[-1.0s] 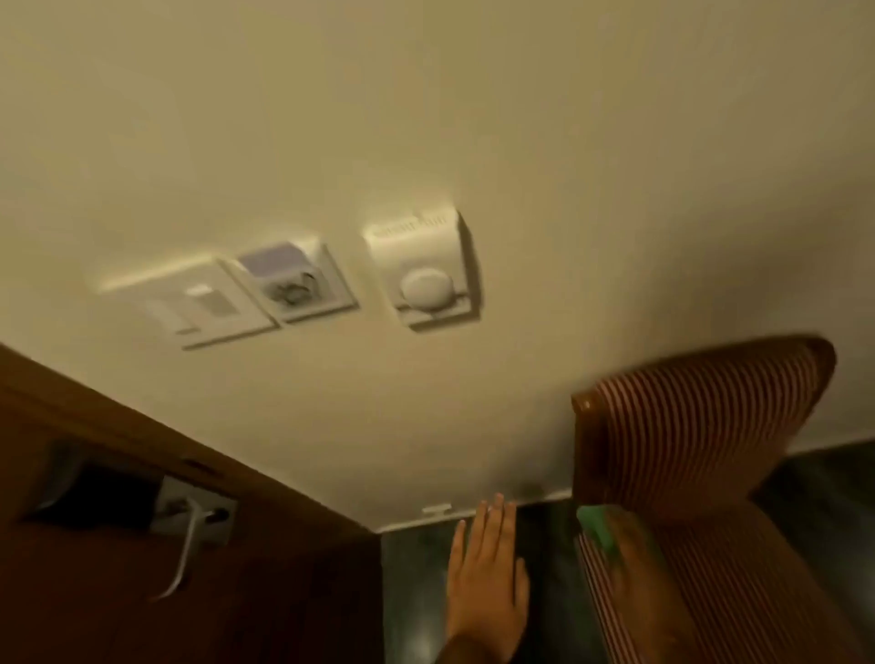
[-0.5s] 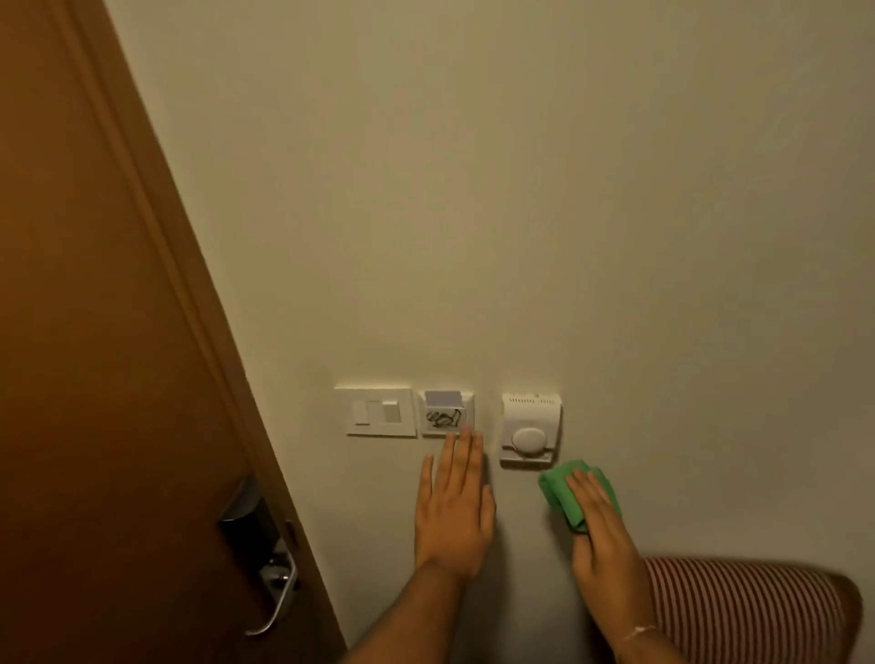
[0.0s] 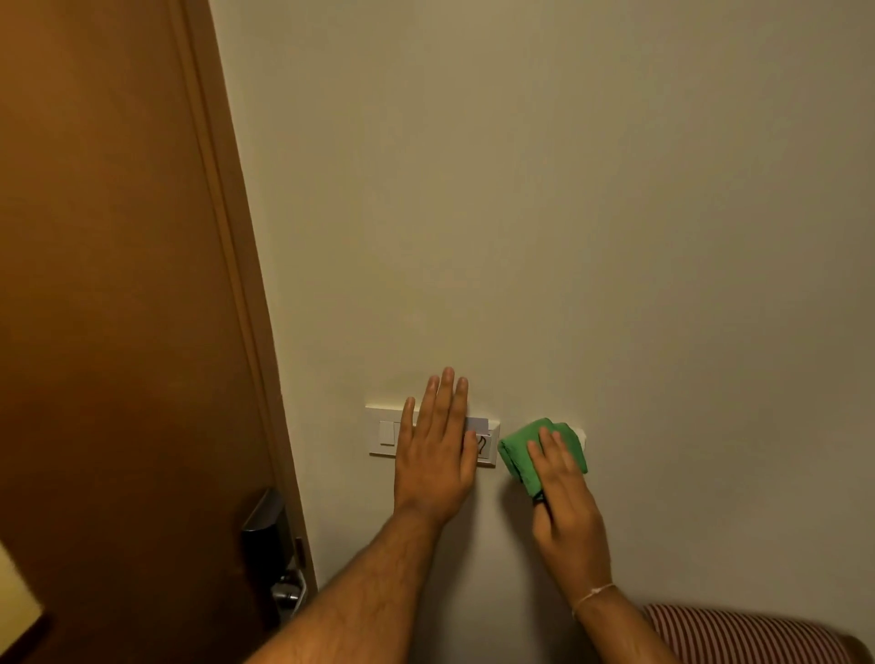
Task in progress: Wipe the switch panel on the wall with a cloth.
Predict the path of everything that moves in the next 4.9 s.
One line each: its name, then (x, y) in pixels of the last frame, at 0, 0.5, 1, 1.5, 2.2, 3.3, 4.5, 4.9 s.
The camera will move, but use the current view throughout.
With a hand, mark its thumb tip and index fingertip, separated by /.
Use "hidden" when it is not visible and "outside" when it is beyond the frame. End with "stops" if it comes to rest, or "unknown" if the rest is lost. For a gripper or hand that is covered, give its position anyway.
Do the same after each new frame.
green cloth: (541, 453) (495, 459) (481, 465) (452, 471) (460, 467) (477, 453) (487, 445) (483, 463)
left hand: (468, 430)/(454, 379) (419, 381)/(409, 334) (420, 365)/(412, 325) stops
right hand: (548, 495)/(537, 439) (495, 490)/(482, 451) (470, 487)/(473, 453) (447, 488)/(441, 458) (463, 482)/(454, 453) (474, 464)/(466, 442) (483, 456)/(480, 436) (479, 477)/(473, 449)

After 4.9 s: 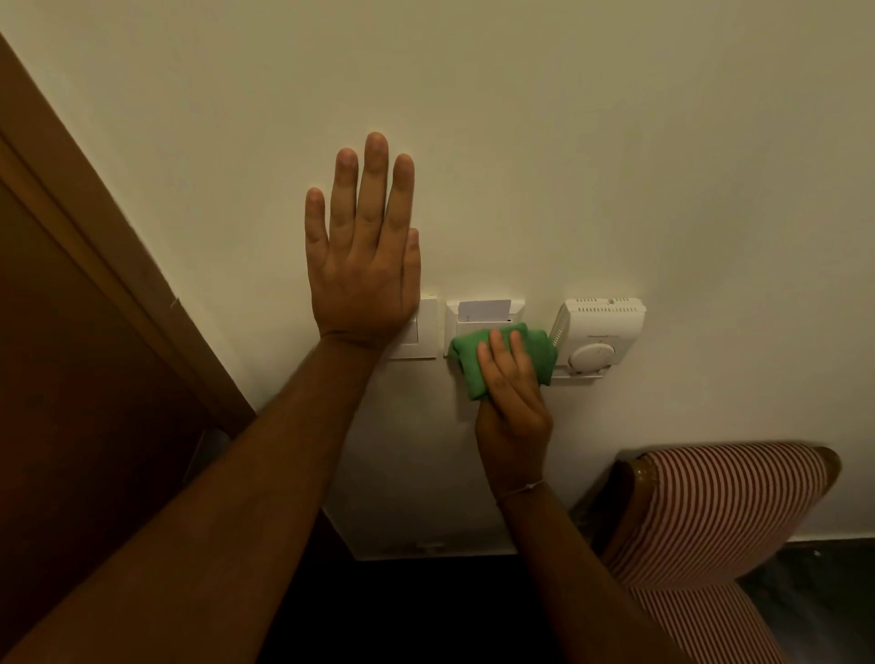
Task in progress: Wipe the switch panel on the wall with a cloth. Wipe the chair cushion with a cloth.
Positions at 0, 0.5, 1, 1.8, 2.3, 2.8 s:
green cloth: (502, 359) (478, 380) (561, 199) (800, 487) (701, 628) (666, 646)
left hand: (397, 226)/(379, 157) (400, 228)/(379, 158) (409, 234)/(377, 149) (707, 509)/(689, 445) (661, 616)/(645, 569) (634, 635)/(623, 588)
right hand: (495, 375)/(487, 343) (471, 394)/(455, 366) (548, 246)/(531, 173) (771, 513)/(771, 461) (687, 654)/(682, 608) (635, 651)/(649, 613)

